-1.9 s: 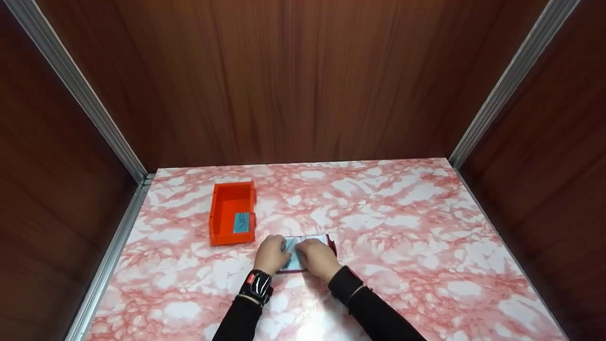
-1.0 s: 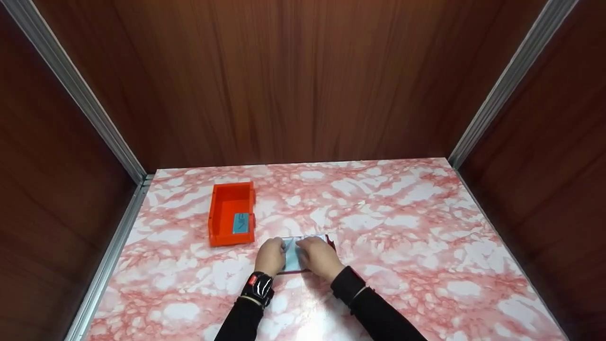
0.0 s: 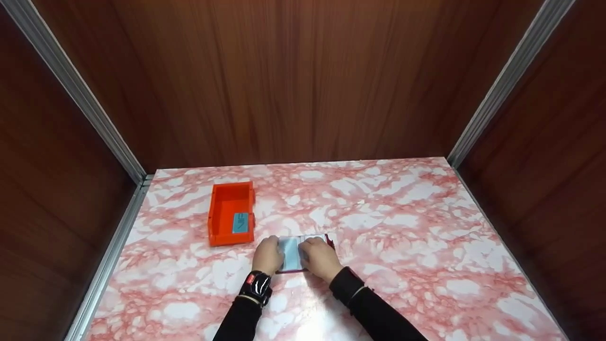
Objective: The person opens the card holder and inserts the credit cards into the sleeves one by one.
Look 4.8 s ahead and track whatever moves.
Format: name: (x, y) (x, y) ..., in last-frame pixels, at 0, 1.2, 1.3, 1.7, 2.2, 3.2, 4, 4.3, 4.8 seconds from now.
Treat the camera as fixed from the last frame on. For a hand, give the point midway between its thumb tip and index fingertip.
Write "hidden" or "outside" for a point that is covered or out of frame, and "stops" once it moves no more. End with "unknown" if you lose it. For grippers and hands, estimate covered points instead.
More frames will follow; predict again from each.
left hand: (286, 246) (258, 207) (255, 207) (247, 206) (246, 217) stops

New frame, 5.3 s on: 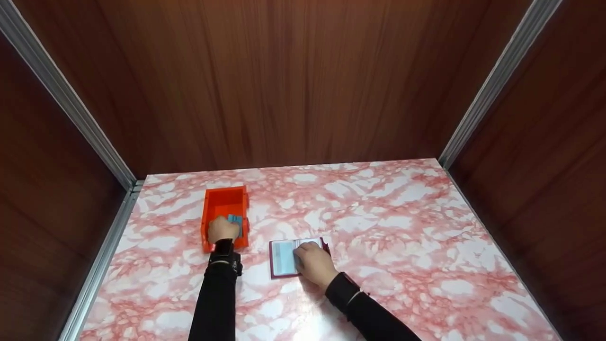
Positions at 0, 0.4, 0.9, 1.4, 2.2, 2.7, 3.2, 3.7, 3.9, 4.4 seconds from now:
teal credit card: (235, 224) (237, 223) (235, 219) (230, 206) (248, 196) (262, 208) (268, 218) (277, 225) (282, 228) (292, 231)
left hand: (238, 224) (239, 220) (236, 215) (230, 203) (247, 192) (258, 203) (265, 213) (273, 220) (278, 223) (289, 227)
right hand: (301, 256) (301, 256) (301, 256) (302, 256) (301, 256) (301, 255) (301, 254) (307, 233) (309, 228) (308, 227)

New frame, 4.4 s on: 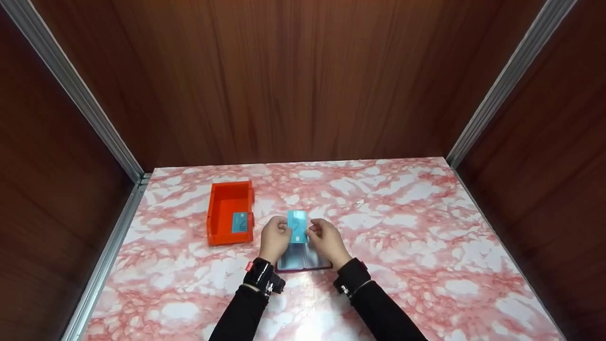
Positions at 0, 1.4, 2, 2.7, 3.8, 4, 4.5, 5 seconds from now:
teal credit card: (296, 226) (304, 231) (306, 240) (310, 247) (306, 250) (306, 250) (303, 252) (301, 252)
left hand: (294, 222) (294, 225) (279, 233) (281, 242) stops
right hand: (313, 223) (317, 224) (320, 232) (322, 237) (318, 240) stops

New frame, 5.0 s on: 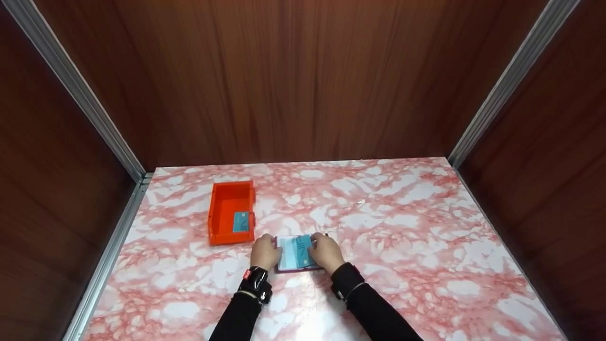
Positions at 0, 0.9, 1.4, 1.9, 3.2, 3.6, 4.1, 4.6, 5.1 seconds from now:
teal credit card: (302, 252) (290, 253) stops
right hand: (316, 241) (305, 243) (309, 239) (321, 235) (324, 242) (320, 241) (310, 244) (303, 247) (301, 249)

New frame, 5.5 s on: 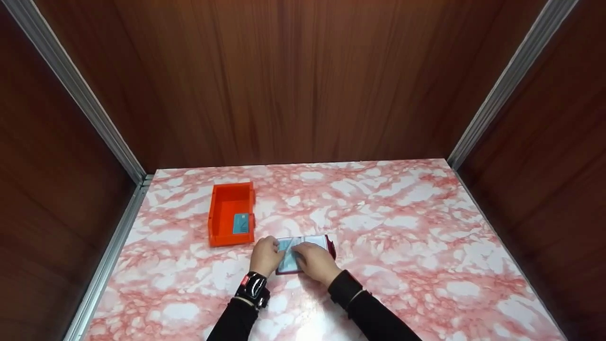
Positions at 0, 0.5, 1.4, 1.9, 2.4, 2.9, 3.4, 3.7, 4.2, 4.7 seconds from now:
left hand: (286, 245) (288, 251) (286, 251) (285, 250) (284, 250) (283, 249) (279, 231) (269, 214) (248, 200) (243, 207)
right hand: (300, 251) (300, 250) (305, 239) (306, 243) (306, 248) stops

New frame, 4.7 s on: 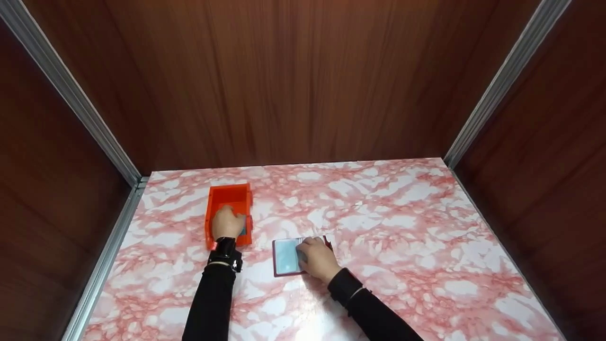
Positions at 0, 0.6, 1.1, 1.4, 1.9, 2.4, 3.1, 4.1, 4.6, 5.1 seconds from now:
teal credit card: (242, 228) (242, 228) (239, 223) (240, 222) (240, 224) (240, 224) (240, 223) (241, 219) (236, 211) (237, 196)
left hand: (240, 209) (243, 218) (244, 219) (244, 220) (242, 220) (241, 220) (240, 219) (242, 215) (234, 204) (233, 189)

